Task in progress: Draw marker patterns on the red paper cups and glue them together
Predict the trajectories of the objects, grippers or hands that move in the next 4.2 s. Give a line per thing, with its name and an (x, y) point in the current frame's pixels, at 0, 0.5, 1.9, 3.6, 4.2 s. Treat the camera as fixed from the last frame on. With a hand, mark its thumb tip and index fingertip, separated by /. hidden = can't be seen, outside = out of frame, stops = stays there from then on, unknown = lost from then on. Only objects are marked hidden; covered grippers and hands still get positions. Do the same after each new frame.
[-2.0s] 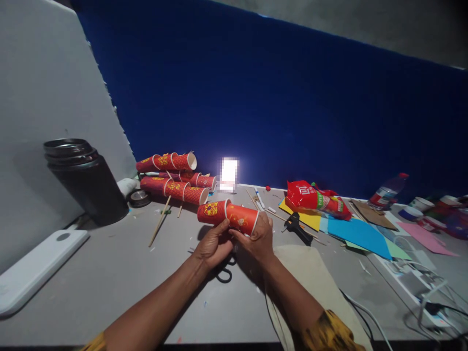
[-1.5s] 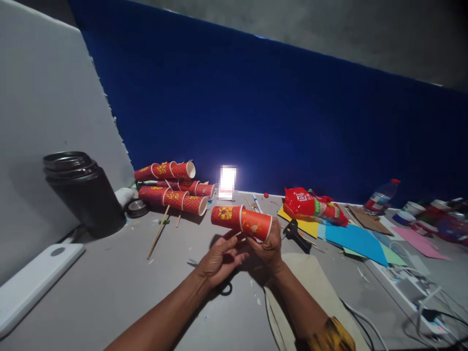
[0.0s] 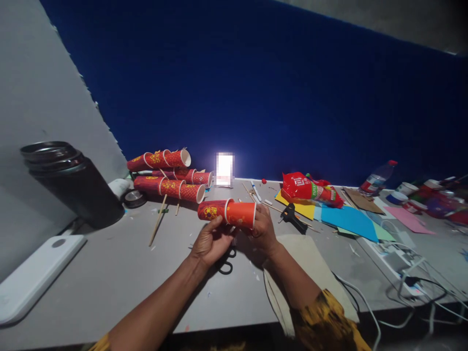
dark red patterned paper cup: (213, 212) (212, 212) (210, 209) (211, 206) (224, 216)
orange-red paper cup: (242, 214) (241, 215) (244, 215) hidden (258, 231)
left hand: (224, 216)/(224, 202) (220, 212)/(224, 201) (225, 227)/(224, 205) (214, 212)/(218, 205) (229, 228)/(227, 219)

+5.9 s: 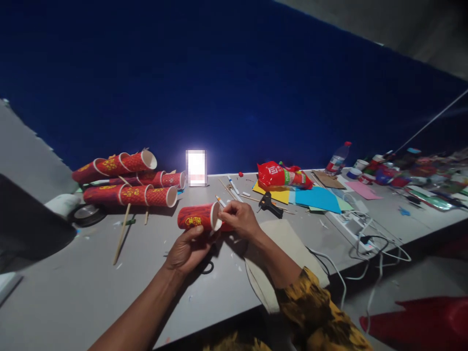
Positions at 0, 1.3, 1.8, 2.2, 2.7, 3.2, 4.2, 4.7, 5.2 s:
dark red patterned paper cup: (199, 217) (188, 211) (191, 209) (194, 213) stops
black hot glue gun: (270, 204) (272, 185) (241, 204) (235, 207) (233, 209) (233, 210) (232, 212) stops
left hand: (205, 228)/(202, 216) (179, 211)/(185, 201) (180, 211)/(184, 203) (185, 211)/(188, 205) (187, 212)/(190, 209) (186, 213)/(188, 209) (186, 213)/(186, 209) stops
right hand: (219, 214)/(223, 218) (272, 191)/(266, 191) (251, 208)/(242, 213) (238, 212)/(238, 222) (234, 216)/(235, 222) (236, 218)/(234, 224) unknown

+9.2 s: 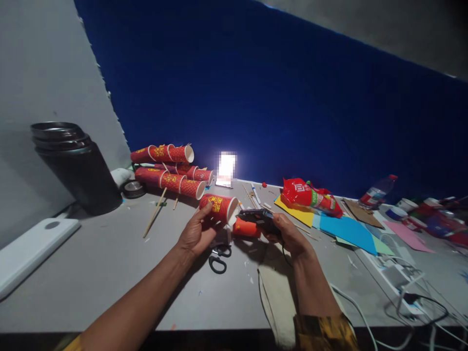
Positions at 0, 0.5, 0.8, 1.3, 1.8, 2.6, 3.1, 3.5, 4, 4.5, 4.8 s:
right hand: (272, 214)/(261, 227) (272, 214)/(259, 227) (276, 213)/(262, 228) (270, 217)/(259, 228) (270, 218)/(255, 227) (267, 216)/(260, 230) (267, 216)/(262, 230) (267, 217)/(263, 231) (264, 217)/(263, 233) (260, 216)/(265, 232) (269, 211)/(262, 226)

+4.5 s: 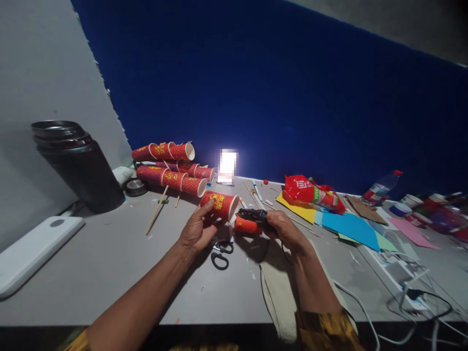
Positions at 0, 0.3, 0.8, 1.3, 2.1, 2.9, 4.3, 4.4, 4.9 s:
dark red patterned paper cup: (220, 205) (220, 205) (220, 206) (219, 206) (216, 205) (212, 202) (209, 204) (210, 204) (213, 205)
orange-red paper cup: (248, 225) (248, 225) (248, 225) (248, 225) (248, 225) (251, 201) (241, 209) stops
black hot glue gun: (254, 215) (259, 213) (257, 219) (315, 202) (295, 224) stops
right hand: (262, 213)/(267, 229) (270, 208)/(264, 223) (267, 216)/(263, 230) (315, 203)/(302, 210) (271, 202)/(271, 207) (253, 209)/(251, 205) (237, 221)/(241, 207) (237, 221)/(242, 207) (239, 219)/(238, 210)

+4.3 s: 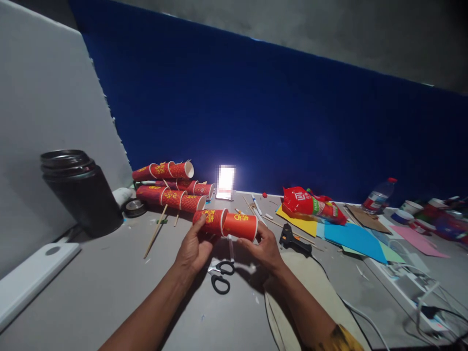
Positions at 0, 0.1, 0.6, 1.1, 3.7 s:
dark red patterned paper cup: (210, 221) (211, 222) (214, 223) (214, 222) (228, 218)
orange-red paper cup: (241, 226) (242, 226) (244, 227) (244, 227) (260, 233)
left hand: (207, 216)/(210, 210) (208, 216)/(211, 210) (211, 218)/(212, 213) (211, 218)/(211, 214) (231, 235)/(229, 218)
right hand: (238, 239)/(242, 223) (239, 238)/(242, 223) (240, 236)/(239, 226) (239, 236)/(238, 227) (254, 223)/(254, 226)

